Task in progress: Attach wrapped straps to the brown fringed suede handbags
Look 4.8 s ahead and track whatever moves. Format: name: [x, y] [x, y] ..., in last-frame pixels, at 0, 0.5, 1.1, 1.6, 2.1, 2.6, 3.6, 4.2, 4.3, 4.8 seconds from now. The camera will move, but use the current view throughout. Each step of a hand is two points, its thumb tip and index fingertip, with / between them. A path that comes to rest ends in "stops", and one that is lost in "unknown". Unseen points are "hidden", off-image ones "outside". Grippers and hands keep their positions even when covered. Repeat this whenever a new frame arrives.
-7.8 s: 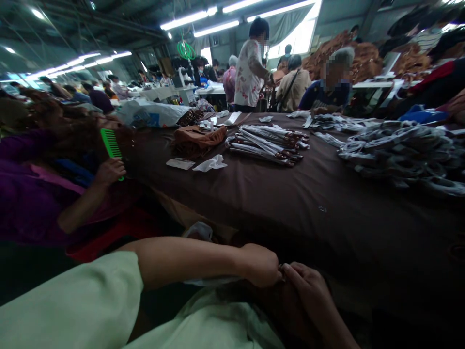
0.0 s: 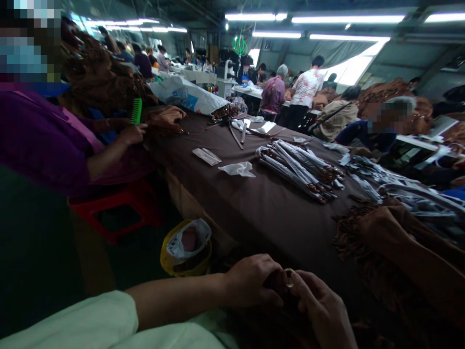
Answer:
left hand: [286, 309]/[284, 279] [284, 296]/[283, 283] [286, 311]/[290, 271] [292, 304]/[292, 282] [289, 293]/[286, 272] [291, 296]/[283, 271] [289, 297]/[289, 278] [290, 299]/[285, 283] [290, 301]/[285, 283] [288, 304]/[288, 287]
right hand: [291, 275]/[288, 278] [289, 276]/[284, 274] [296, 286]/[291, 296] [293, 283]/[288, 297] [290, 272]/[286, 290] [292, 273]/[286, 289] [293, 283]/[292, 279] [291, 287]/[289, 282] [291, 288]/[289, 291] [286, 295]/[286, 293]

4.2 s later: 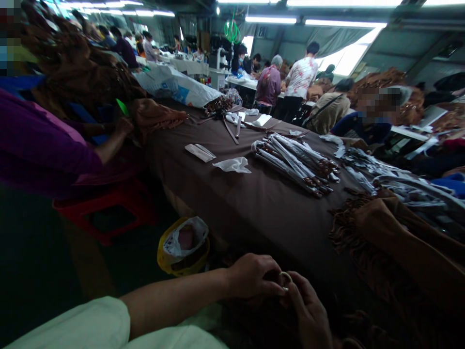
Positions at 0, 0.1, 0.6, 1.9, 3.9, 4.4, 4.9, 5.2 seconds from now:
brown fringed suede handbag: [264, 316] [265, 317] [261, 318] [254, 313] hidden hidden [231, 255] [240, 269]
white-wrapped brown strap: hidden hidden hidden hidden [285, 184] [291, 186] [298, 203] [303, 223]
small bunch of white-wrapped straps: hidden hidden hidden hidden [276, 181] [291, 184] [283, 187] [283, 187]
left hand: [287, 298]/[283, 280] [288, 300]/[283, 281] [286, 303]/[286, 285] [268, 296]/[270, 273] unknown
right hand: [289, 284]/[286, 278] [289, 285]/[286, 288] [283, 293]/[283, 290] [276, 287]/[275, 302] [287, 189]/[283, 180] [251, 175]/[253, 176] [269, 182]/[265, 173] [269, 209]/[266, 201]

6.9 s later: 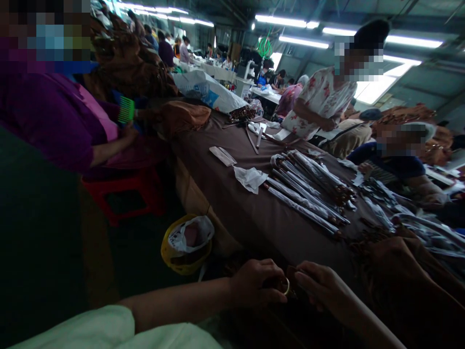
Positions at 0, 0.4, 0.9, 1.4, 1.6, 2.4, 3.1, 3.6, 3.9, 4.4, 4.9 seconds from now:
brown fringed suede handbag: [265, 320] [269, 322] [276, 317] [267, 327] [266, 331] [265, 326] [264, 323] [263, 323] [264, 324] stops
white-wrapped brown strap: [309, 302] [319, 300] [354, 302] [316, 314] [313, 316] [314, 329] [312, 328] [314, 331] [315, 333] [317, 337] [316, 340]
left hand: [288, 307]/[287, 285] [292, 313]/[289, 286] [294, 315]/[288, 291] [296, 321]/[292, 291] [296, 326]/[292, 294] [293, 305]/[285, 279] [292, 300]/[284, 280] [292, 303]/[292, 279] [292, 306]/[289, 285] [288, 294]/[284, 276] [291, 301]/[289, 274]
right hand: [294, 273]/[295, 283] [302, 266]/[303, 277] [337, 266]/[331, 270] [305, 277]/[305, 291] [299, 282]/[303, 297] [290, 291]/[295, 300] [290, 291]/[292, 295] [291, 286]/[292, 297] [289, 287]/[290, 298] [288, 287]/[297, 302] [292, 283]/[296, 298]

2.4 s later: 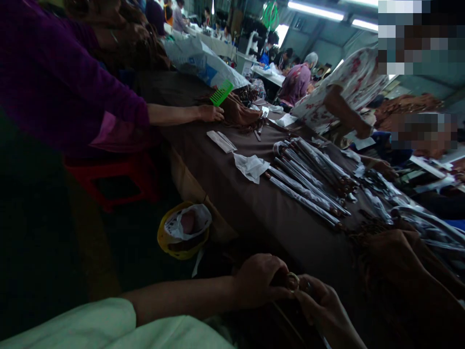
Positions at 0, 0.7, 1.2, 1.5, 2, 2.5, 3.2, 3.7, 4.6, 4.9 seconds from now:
white-wrapped brown strap: [315, 324] [313, 322] [317, 328] [317, 329] [318, 332] [317, 335] [314, 330] stops
left hand: [295, 300]/[286, 273] [294, 295]/[286, 273] [294, 298]/[294, 273] [294, 301]/[291, 279] [289, 288]/[285, 269] [293, 295]/[290, 267] [292, 290]/[294, 270] [292, 292]/[299, 274] [293, 290]/[288, 274] [292, 293]/[289, 272]
right hand: [292, 286]/[295, 294] [292, 285]/[293, 288] [294, 281]/[293, 290] [292, 282]/[291, 292] [290, 281]/[297, 295] [294, 278]/[296, 291] [295, 274]/[295, 288] [297, 269]/[296, 285] [292, 272]/[293, 286] [291, 275]/[293, 289]

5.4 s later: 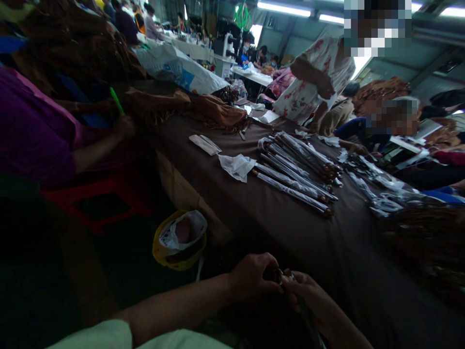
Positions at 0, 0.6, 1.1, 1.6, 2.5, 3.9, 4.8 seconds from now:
brown fringed suede handbag: [259, 317] [258, 315] [258, 319] [258, 326] [262, 329] [264, 327] [260, 330]
white-wrapped brown strap: [308, 322] [304, 319] [307, 326] [311, 337] [300, 336] [302, 322] [304, 326]
left hand: [283, 294]/[277, 269] [283, 287]/[275, 265] [286, 296]/[280, 274] [287, 313]/[279, 291] [285, 303]/[288, 294] [284, 290]/[284, 281] [279, 287]/[277, 284]
right hand: [281, 275]/[282, 288] [278, 271]/[282, 287] [281, 278]/[284, 291] [285, 293]/[281, 295] [290, 287]/[285, 282] [287, 284]/[289, 301] [285, 292]/[285, 309]

